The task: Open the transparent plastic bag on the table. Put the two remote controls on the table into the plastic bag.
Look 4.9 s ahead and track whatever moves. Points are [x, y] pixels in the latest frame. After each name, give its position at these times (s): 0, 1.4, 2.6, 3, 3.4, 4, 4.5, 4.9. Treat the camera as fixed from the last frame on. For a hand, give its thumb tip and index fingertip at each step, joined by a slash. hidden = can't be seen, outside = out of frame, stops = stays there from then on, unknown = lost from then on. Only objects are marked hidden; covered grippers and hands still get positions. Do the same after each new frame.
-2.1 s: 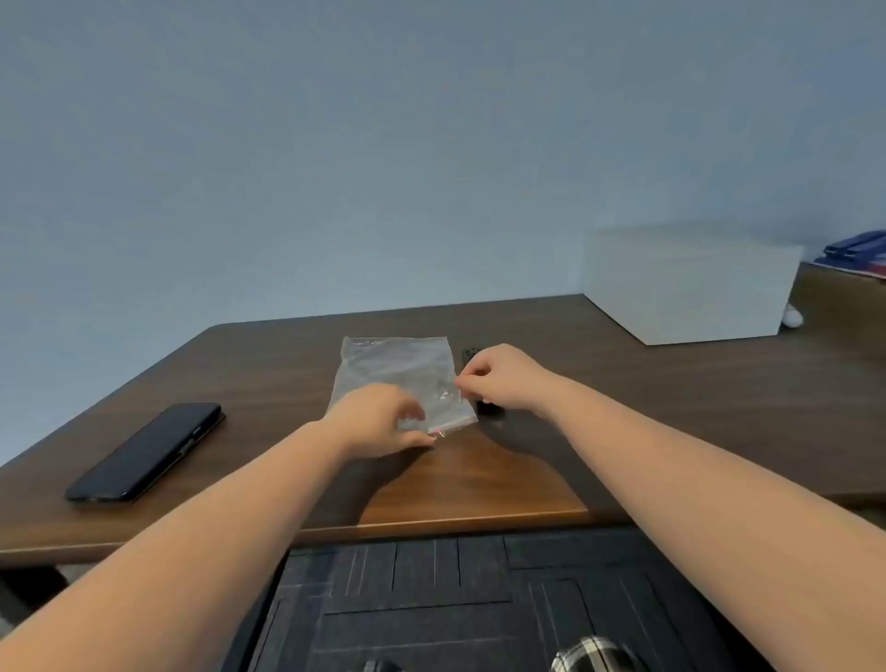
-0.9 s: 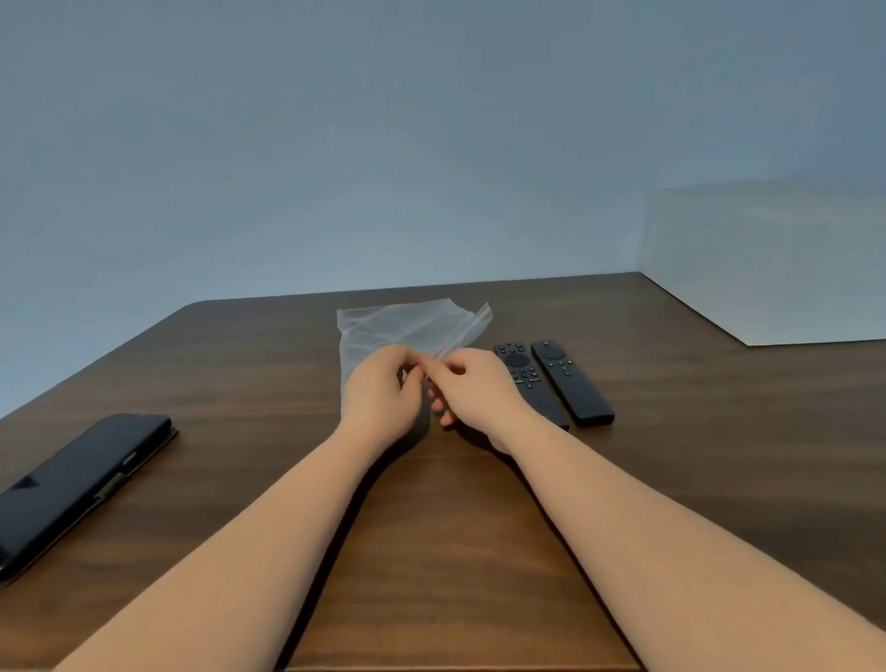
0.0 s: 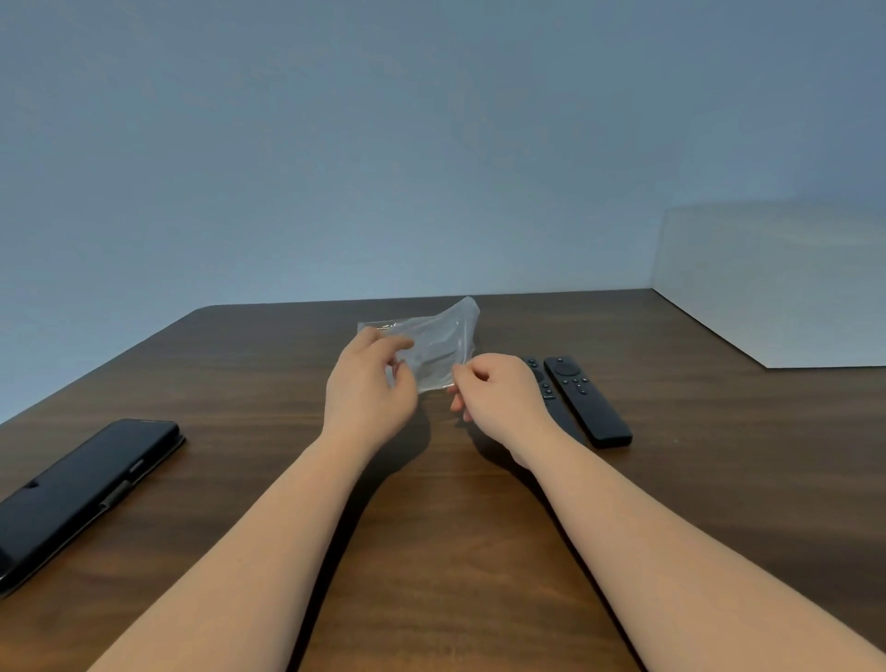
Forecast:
black remote with many buttons: [551, 396] [531, 347] [448, 386] [452, 382] [432, 382] [379, 355] [364, 342] [364, 342]
left hand: [400, 358]/[413, 338] [379, 349]/[375, 334] [417, 368]/[422, 366] [433, 379]/[443, 373] [428, 378]/[438, 374] [424, 374]/[435, 377] [419, 371]/[427, 375] [417, 371]/[424, 373]
right hand: [461, 363]/[459, 397] [533, 349]/[532, 333] [457, 410]/[472, 391] [455, 398]/[469, 386] [473, 399]/[460, 389] [437, 391]/[425, 379] [530, 362]/[515, 348] [582, 393]/[585, 360]

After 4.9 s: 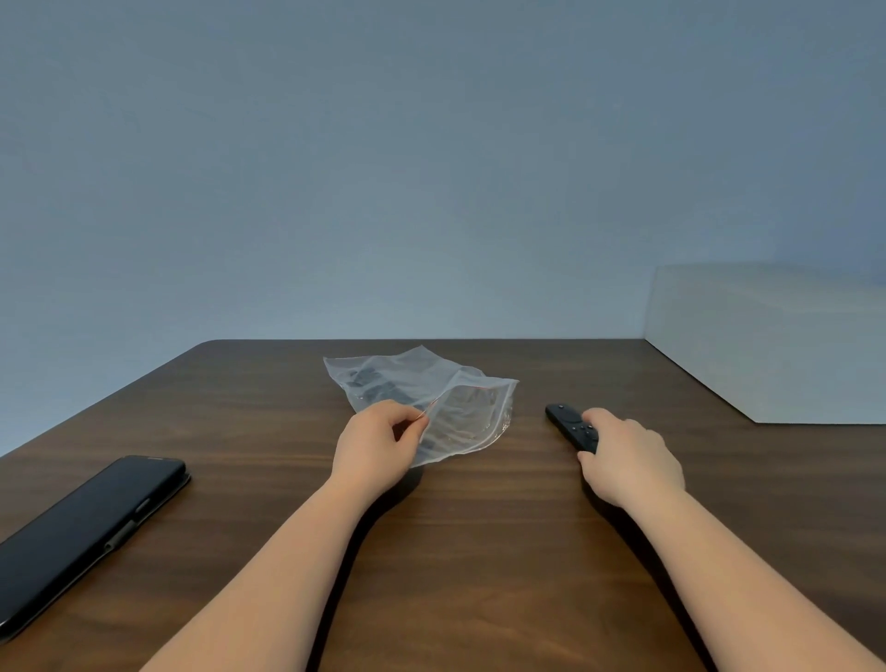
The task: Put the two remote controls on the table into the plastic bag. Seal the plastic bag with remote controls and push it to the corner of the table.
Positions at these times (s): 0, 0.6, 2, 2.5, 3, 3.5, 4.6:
transparent plastic zip bag: [426, 400] [421, 398] [419, 389] [416, 386] [416, 395] [428, 390] [450, 405]
black remote with many buttons: [382, 391] [382, 391] [382, 391] [382, 391] [382, 391] [385, 383] [429, 399]
slim black remote: [588, 441] [525, 397] [445, 413] [419, 397] [411, 385] [416, 384] [452, 398]
left hand: [424, 417]/[429, 419] [418, 409]/[425, 412] [421, 410]/[428, 416] [424, 410]/[429, 418] [443, 456]/[443, 413] [421, 415]/[426, 412] [433, 408]/[436, 409]
right hand: [581, 443]/[584, 411] [527, 414]/[517, 393] [467, 445]/[471, 447] [455, 420]/[447, 419] [511, 377]/[501, 365] [522, 395]/[519, 413] [445, 397]/[443, 393]

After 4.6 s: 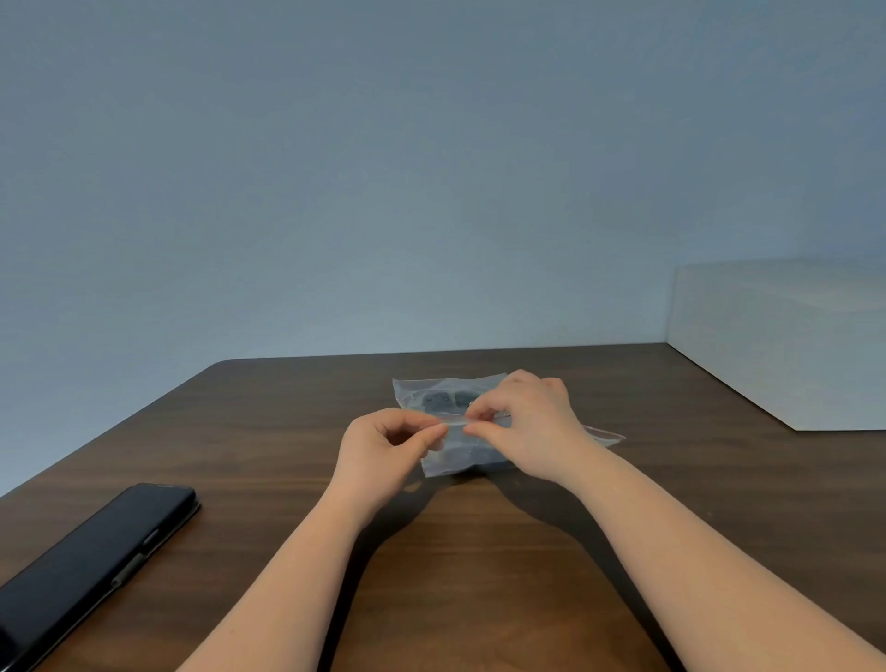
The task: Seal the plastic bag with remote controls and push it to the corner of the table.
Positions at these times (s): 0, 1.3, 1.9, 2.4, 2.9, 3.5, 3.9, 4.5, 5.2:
transparent plastic zip bag: [464, 423] [464, 422] [479, 424] [486, 429] [491, 456] [513, 423] [579, 396] [658, 375] [657, 380]
black remote with many buttons: [440, 418] [441, 417] [448, 423] [453, 426] [458, 435] [492, 413] [569, 385] [648, 364] [650, 365]
slim black remote: [465, 416] [472, 416] [483, 422] [488, 425] [491, 428] [520, 412] [592, 386] [667, 365] [670, 364]
left hand: [446, 427]/[449, 428] [434, 429]/[438, 436] [429, 439]/[432, 449] [433, 446]/[433, 454] [451, 464]/[448, 465] [506, 443]/[484, 413] [578, 410]/[556, 393] [648, 385]/[625, 361] [630, 376]/[611, 381]
right hand: [458, 415]/[456, 410] [478, 418]/[478, 430] [561, 428]/[557, 438] [593, 432]/[607, 442] [566, 455]/[560, 451] [556, 453]/[545, 437] [631, 418]/[625, 422] [670, 394]/[670, 407] [674, 405]/[674, 419]

